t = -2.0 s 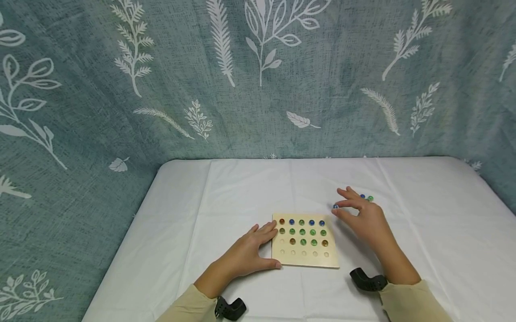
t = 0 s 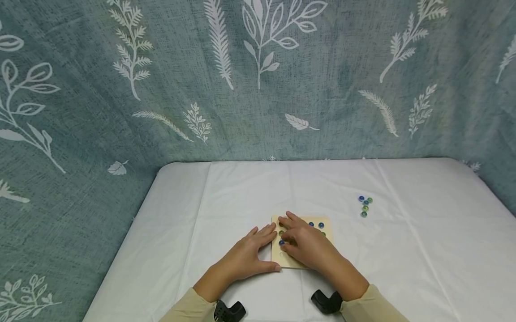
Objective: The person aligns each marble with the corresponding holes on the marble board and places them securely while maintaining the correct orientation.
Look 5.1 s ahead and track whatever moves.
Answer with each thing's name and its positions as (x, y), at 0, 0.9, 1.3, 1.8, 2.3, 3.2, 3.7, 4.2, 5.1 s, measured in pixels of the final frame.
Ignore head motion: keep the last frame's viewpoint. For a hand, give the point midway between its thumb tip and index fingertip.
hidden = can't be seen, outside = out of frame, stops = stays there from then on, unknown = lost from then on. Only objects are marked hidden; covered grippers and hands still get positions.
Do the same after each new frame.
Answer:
green glass marble: (364, 214) (364, 214) (364, 214) (364, 214) (364, 213) (364, 213) (363, 210) (338, 209) (283, 250)
right hand: (286, 240) (319, 210) (358, 192) (368, 202) (364, 210) (364, 212) (364, 208) (339, 209) (287, 250)

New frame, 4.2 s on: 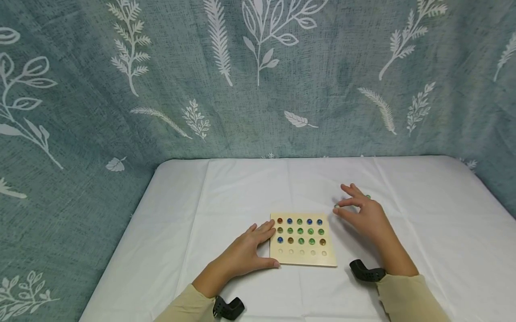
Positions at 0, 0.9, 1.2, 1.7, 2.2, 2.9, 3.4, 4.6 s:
green glass marble: (336, 207) (282, 247) (280, 249) stops
right hand: (338, 206) (286, 247) (285, 249) (285, 250) (285, 250) (340, 198) (372, 193) (369, 198)

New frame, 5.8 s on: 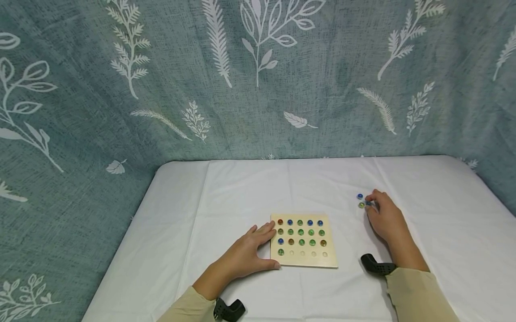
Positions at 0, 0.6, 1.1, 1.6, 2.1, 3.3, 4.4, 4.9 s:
blue glass marble: (368, 203) (371, 206) (373, 208) (345, 210) (300, 242) (292, 252) stops
right hand: (369, 200) (372, 205) (373, 207) (345, 209) (302, 243) (298, 248) (364, 197) (361, 192)

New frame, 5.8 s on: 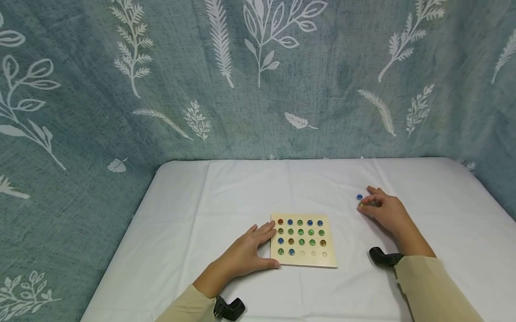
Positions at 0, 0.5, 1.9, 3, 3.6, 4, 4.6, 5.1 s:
yellow-green glass marble: (360, 205) (363, 203) (304, 251) stops
right hand: (361, 204) (361, 202) (306, 252) (305, 252) (322, 223) (352, 193) (365, 190) (359, 195)

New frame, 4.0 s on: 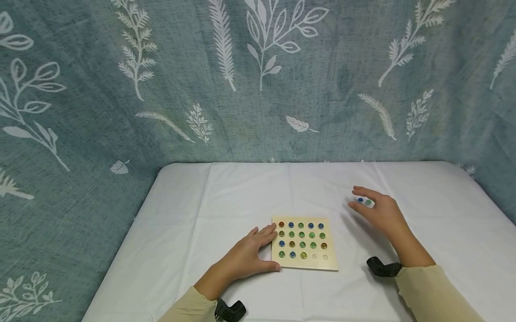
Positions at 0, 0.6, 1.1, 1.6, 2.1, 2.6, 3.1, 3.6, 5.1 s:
dark blue glass marble: (360, 200) (360, 200) (360, 200) (358, 203) (359, 199) (333, 225) (318, 253) stops
right hand: (352, 195) (365, 193) (360, 198) (359, 201) (359, 199) (334, 226) (320, 254) (318, 255) (368, 196)

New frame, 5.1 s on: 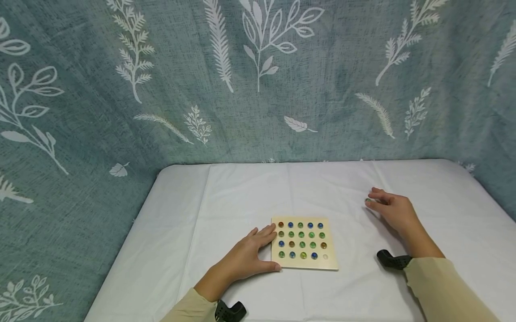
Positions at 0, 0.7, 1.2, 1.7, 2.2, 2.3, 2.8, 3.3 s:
light green glass marble: (368, 200) (367, 203) (366, 202) (343, 222) (329, 248) (327, 253) stops
right hand: (367, 195) (366, 200) (365, 201) (344, 221) (329, 248) (327, 251) (326, 254) unknown

